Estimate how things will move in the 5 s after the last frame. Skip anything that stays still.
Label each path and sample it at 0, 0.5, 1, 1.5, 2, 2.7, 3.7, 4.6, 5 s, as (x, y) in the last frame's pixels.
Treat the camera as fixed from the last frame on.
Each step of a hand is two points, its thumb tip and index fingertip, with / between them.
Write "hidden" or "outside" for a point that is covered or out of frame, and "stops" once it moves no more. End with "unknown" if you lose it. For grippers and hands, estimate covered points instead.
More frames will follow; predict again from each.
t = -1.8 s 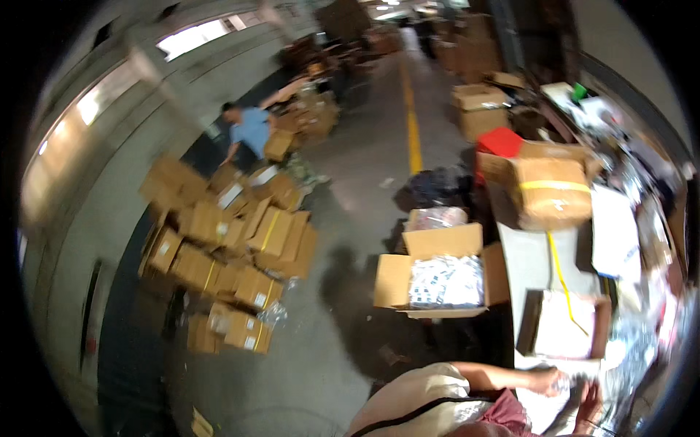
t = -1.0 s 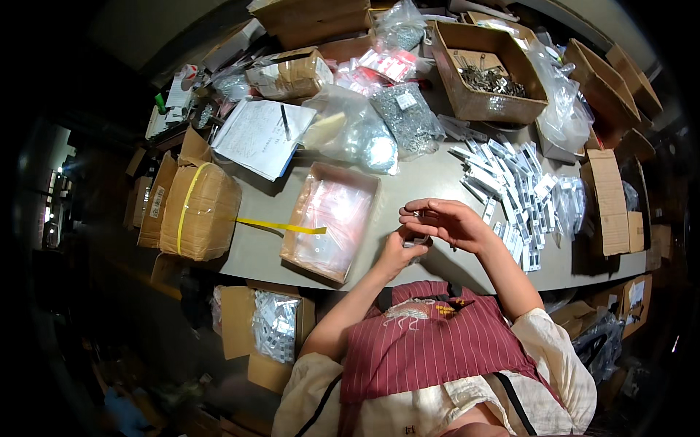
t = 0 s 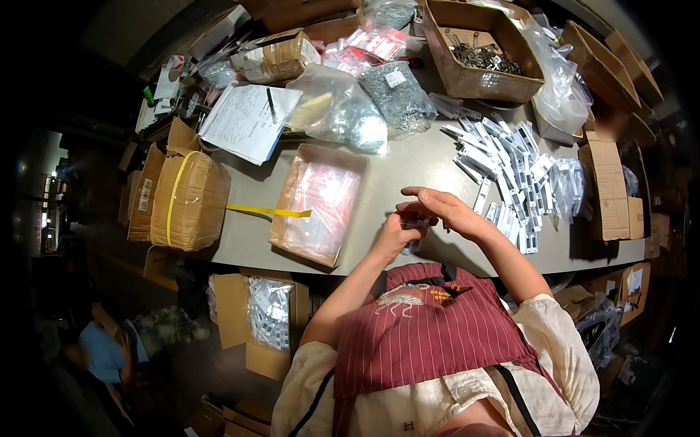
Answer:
clipboard with papers and pen: (250, 122) (250, 122) (250, 122) (250, 122) (250, 122) (250, 122) (250, 122) (249, 121) (228, 108)
small zip bag with metal latches: (412, 235) (415, 245) (412, 245) (411, 244) (414, 245) (420, 239) (425, 226) (417, 221) (421, 220)
left hand: (420, 233)/(428, 214) (424, 242)/(430, 218) (420, 239)/(425, 216) (420, 238)/(425, 214) (423, 246)/(427, 219) (415, 234)/(418, 224) (296, 153)/(291, 148) (254, 146)/(250, 142) (231, 141)/(222, 132)
right hand: (424, 194)/(405, 195) (428, 141)/(428, 131) (431, 132)/(437, 128) (421, 127)/(428, 124) (429, 227)/(430, 219) (427, 229)/(425, 223) (447, 221)/(449, 218) (438, 216)/(441, 215) (443, 217)/(445, 215)

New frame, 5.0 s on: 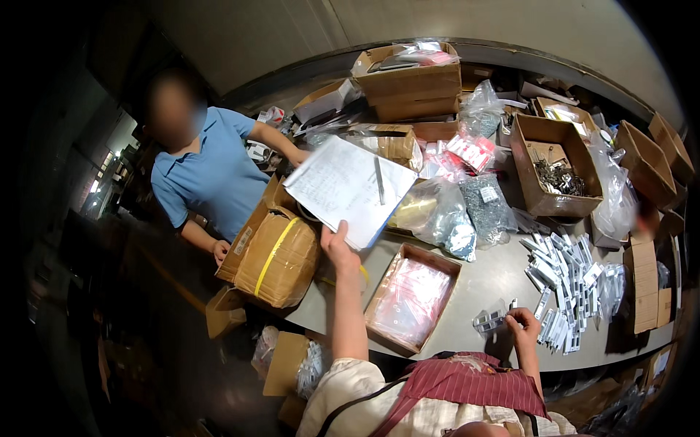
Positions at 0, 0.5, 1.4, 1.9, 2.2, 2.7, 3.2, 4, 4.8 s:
clipboard with papers and pen: (350, 190) (333, 172) (337, 173) (371, 206) (358, 209) (360, 205) (367, 207) stops
small zip bag with metal latches: (490, 320) (490, 318) (491, 318) (492, 319) (489, 319) (484, 319) (490, 329) (483, 331) (475, 335)
left hand: (345, 221)/(335, 209) (310, 213)/(303, 192) (313, 212)/(308, 193) (361, 239)/(354, 226) (359, 241)/(351, 230) (385, 248)/(385, 246) (485, 326)/(488, 315) (480, 321)/(478, 318) (471, 316)/(471, 315)
right hand: (509, 319)/(510, 317) (507, 316)/(509, 315) (508, 316)/(509, 315) (510, 318)/(512, 315) (508, 317)/(510, 315) (502, 319)/(505, 317) (501, 330)/(501, 324) (487, 327)/(490, 319) (490, 332)/(493, 327)

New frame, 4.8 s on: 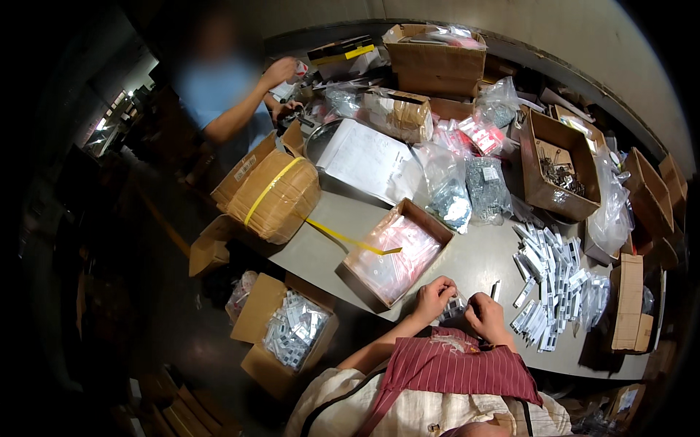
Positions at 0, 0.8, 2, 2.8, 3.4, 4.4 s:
small zip bag with metal latches: (454, 308) (466, 294) (470, 297) (309, 283) hidden hidden
left hand: (452, 288)/(452, 288) (465, 301)/(462, 297) (456, 296)/(465, 292) (317, 294)/(322, 284) (298, 305)/(299, 298) (425, 265)/(423, 263)
right hand: (469, 307)/(473, 303) (486, 283)/(482, 281) (489, 288)/(485, 282) (468, 284)/(464, 281) (419, 248)/(423, 244) (432, 263)/(429, 249)

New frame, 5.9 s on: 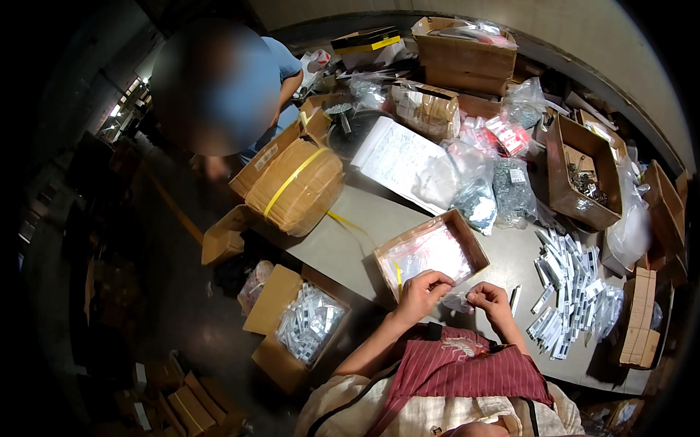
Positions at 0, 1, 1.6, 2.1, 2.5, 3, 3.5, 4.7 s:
small clear zip bag: (458, 300) (462, 295) (476, 315) (478, 312) (478, 301) (468, 300) (470, 298) (469, 294)
handful of small screws: hidden hidden hidden hidden hidden hidden (508, 218) (512, 233)
left hand: (448, 285)/(446, 283) (463, 300)/(465, 278) (468, 310)/(480, 298) (481, 322)/(487, 306) (483, 313)/(486, 295) (480, 309)/(482, 290) (479, 305)/(479, 288) (480, 302)/(479, 286)
right hand: (469, 297)/(469, 299) (480, 319)/(465, 300) (479, 339)/(467, 320) (547, 319)/(552, 311) (507, 265)/(511, 257) (496, 215)/(504, 208) (517, 214)/(510, 215) (518, 237)/(514, 230)

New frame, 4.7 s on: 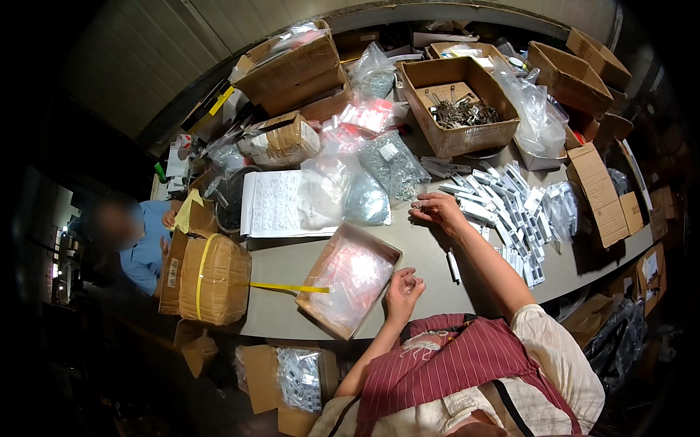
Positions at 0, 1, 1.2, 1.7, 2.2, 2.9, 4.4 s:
right hand: (425, 204)/(418, 199) (432, 202)/(424, 197) (435, 198)/(424, 198) (426, 204)/(428, 210) (419, 229)/(423, 232) (437, 236)/(437, 235) (443, 243)/(449, 239)

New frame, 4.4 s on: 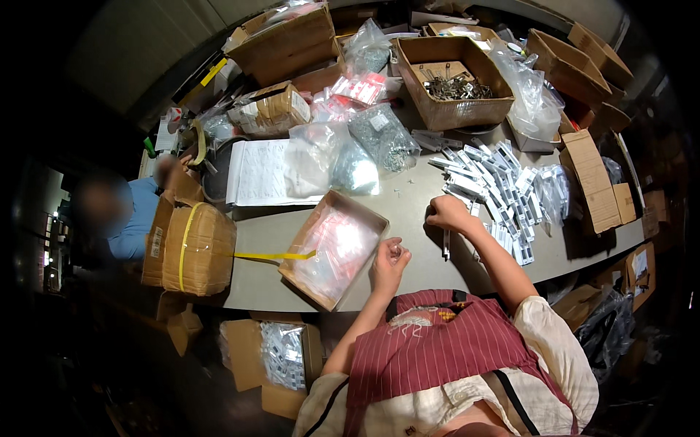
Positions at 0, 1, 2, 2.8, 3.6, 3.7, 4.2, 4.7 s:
small clear zip bag: (395, 251) (360, 267) (405, 247) (412, 241) (442, 249) (443, 249) (432, 255) (427, 263)
shallow cardboard box of zip bags: (334, 250) (306, 253) stops
silver metal latch: hidden hidden hidden hidden (459, 236) (457, 235) (445, 238) (445, 245)
left hand: (408, 254)/(399, 240) (372, 267)/(363, 257) (415, 247)/(408, 236) (422, 237)/(412, 220) (445, 245)/(435, 239) (447, 242)/(436, 237) (437, 240)/(433, 234) (436, 244)/(435, 236)
right hand: (430, 217)/(437, 214) (367, 204)/(360, 200) (430, 190)/(400, 206) (425, 223)/(397, 210) (458, 251)/(464, 244) (458, 246)/(467, 241) (443, 238)/(446, 233) (443, 244)/(449, 237)

